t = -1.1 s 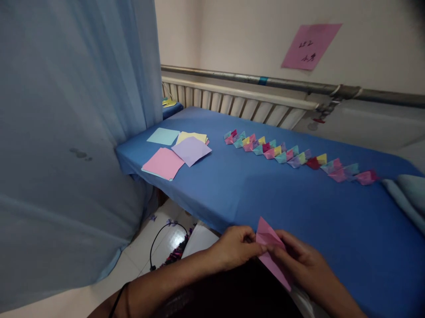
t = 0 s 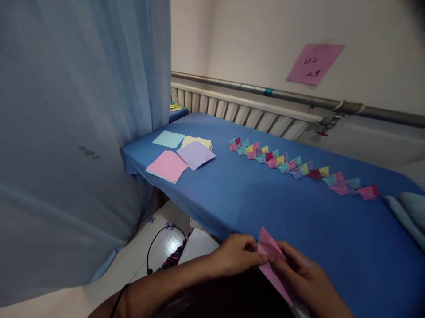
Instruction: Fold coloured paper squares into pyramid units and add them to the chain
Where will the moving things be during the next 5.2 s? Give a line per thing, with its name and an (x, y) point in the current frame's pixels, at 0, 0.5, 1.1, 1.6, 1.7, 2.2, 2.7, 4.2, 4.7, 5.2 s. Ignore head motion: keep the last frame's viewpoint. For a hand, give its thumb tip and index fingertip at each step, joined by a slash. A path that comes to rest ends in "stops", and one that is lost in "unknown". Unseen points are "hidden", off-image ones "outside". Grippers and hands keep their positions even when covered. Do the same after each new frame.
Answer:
pink folded paper: (274, 262) (270, 260) (288, 245) (292, 243) (290, 242) (290, 239) (288, 236) (288, 235) (286, 239) (287, 244)
left hand: (268, 259)/(256, 258) (273, 258)/(261, 259) (278, 231)/(283, 235) (278, 236)/(283, 241) (277, 237)/(284, 244) (281, 246)/(283, 247) (281, 242)/(281, 244) (277, 247)/(295, 252) (275, 250)/(284, 251) (271, 241)/(267, 239)
right hand: (267, 253)/(267, 259) (275, 256)/(276, 260) (280, 237)/(278, 231) (315, 262)/(305, 250) (310, 276)/(300, 260) (318, 265)/(308, 260) (318, 264)/(313, 264) (311, 259)/(305, 249) (306, 264)/(305, 266) (302, 269)/(297, 261)

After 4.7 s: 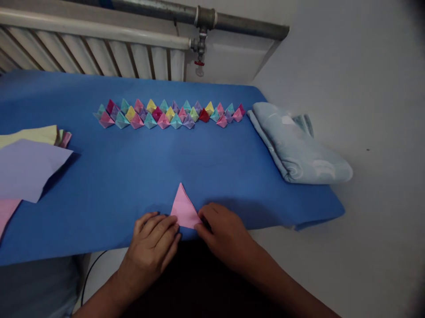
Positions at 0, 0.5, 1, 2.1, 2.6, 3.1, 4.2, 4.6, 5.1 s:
pink folded paper: (184, 209) (180, 221) (177, 263) (174, 304) (186, 303) (191, 244) (186, 248) (190, 248) (187, 246)
left hand: (175, 233)/(182, 227) (162, 235)/(163, 229) (169, 267)/(169, 269) (156, 291)/(156, 298) (168, 287)/(166, 292) (186, 289)/(176, 223) (166, 254)/(170, 253) (169, 260)/(176, 263) (167, 255)/(170, 252)
right hand: (202, 221)/(202, 225) (197, 234)/(191, 231) (193, 279)/(191, 269) (174, 296)/(170, 264) (178, 304)/(177, 285) (198, 242)/(186, 227) (164, 241)/(185, 201) (169, 237)/(188, 203) (173, 234)/(180, 216)

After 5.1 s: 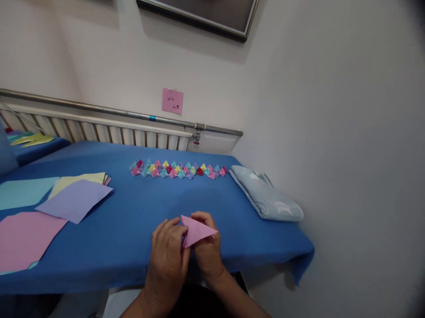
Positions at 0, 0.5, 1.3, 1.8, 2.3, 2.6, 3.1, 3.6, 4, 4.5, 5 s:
pink folded paper: (196, 231) (186, 231) (177, 239) (176, 241) (167, 247) (174, 248) (177, 258) (178, 261) (176, 257) (170, 252) (172, 261)
left hand: (185, 237)/(189, 229) (178, 234)/(179, 222) (175, 237)/(176, 220) (168, 237)/(173, 222) (171, 240)/(165, 223) (172, 252)/(175, 225) (177, 256)/(182, 231) (173, 247)/(175, 258) (170, 246)/(170, 251) (165, 250)/(167, 243) (172, 243)/(173, 251)
right hand: (188, 226)/(191, 217) (186, 231)/(183, 221) (191, 236)/(177, 229) (189, 238)/(175, 232) (184, 254)/(173, 236) (185, 241)/(182, 233) (181, 244)/(180, 252) (183, 242)/(182, 250) (178, 245)/(176, 243) (183, 249)/(180, 254) (177, 245)/(179, 259)

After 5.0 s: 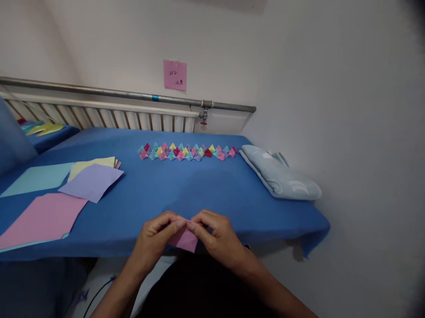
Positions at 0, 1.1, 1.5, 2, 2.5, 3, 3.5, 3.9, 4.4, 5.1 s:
pink folded paper: (185, 236) (185, 223) (192, 218) (197, 215) (190, 220) stops
left hand: (183, 220)/(186, 227) (181, 212)/(174, 224) (182, 209)/(179, 219) (189, 224)/(197, 218) (180, 227)/(190, 227) (184, 227)/(187, 223) (182, 222)/(185, 221) (180, 220)/(181, 221) (179, 217)/(177, 221) (178, 217)/(177, 214)
right hand: (189, 222)/(192, 234) (190, 229)/(191, 234) (200, 218)/(200, 216) (205, 215)/(202, 216) (202, 230)/(191, 222) (199, 228)/(193, 221) (200, 221)/(195, 219) (199, 215)/(197, 219) (198, 212)/(200, 217) (197, 213)/(201, 215)

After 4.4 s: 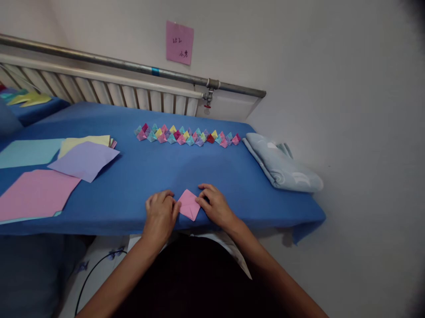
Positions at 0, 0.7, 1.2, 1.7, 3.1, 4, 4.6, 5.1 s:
left hand: (178, 201)/(176, 205) (177, 201)/(176, 198) (178, 206)/(190, 204) (173, 208)/(184, 205) (179, 201)/(178, 203) (180, 202)/(184, 201) (175, 212)/(188, 206) (182, 202)/(187, 205)
right hand: (197, 197)/(199, 202) (196, 198)/(200, 200) (204, 197)/(204, 195) (193, 209)/(187, 206) (188, 200)/(190, 204) (188, 199)/(183, 200) (188, 193)/(183, 195) (196, 190)/(192, 184)

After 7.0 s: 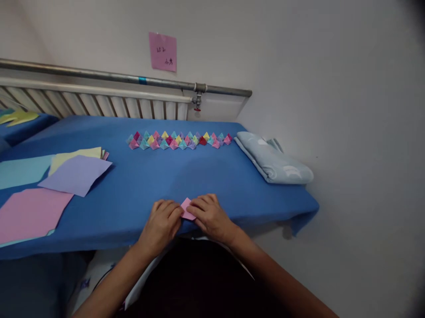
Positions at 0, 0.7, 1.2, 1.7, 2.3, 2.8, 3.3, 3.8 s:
left hand: (180, 214)/(186, 212) (179, 212)/(180, 213) (178, 207)/(176, 211) (179, 207)/(175, 212) (181, 207)/(184, 207) (179, 216)/(192, 212) (177, 218)/(193, 211) (174, 227)/(188, 214)
right hand: (192, 215)/(186, 210) (198, 209)/(197, 212) (197, 206)/(200, 211) (197, 206)/(201, 212) (198, 205)/(200, 211) (201, 205)/(208, 210) (189, 206)/(183, 209) (187, 205)/(184, 209)

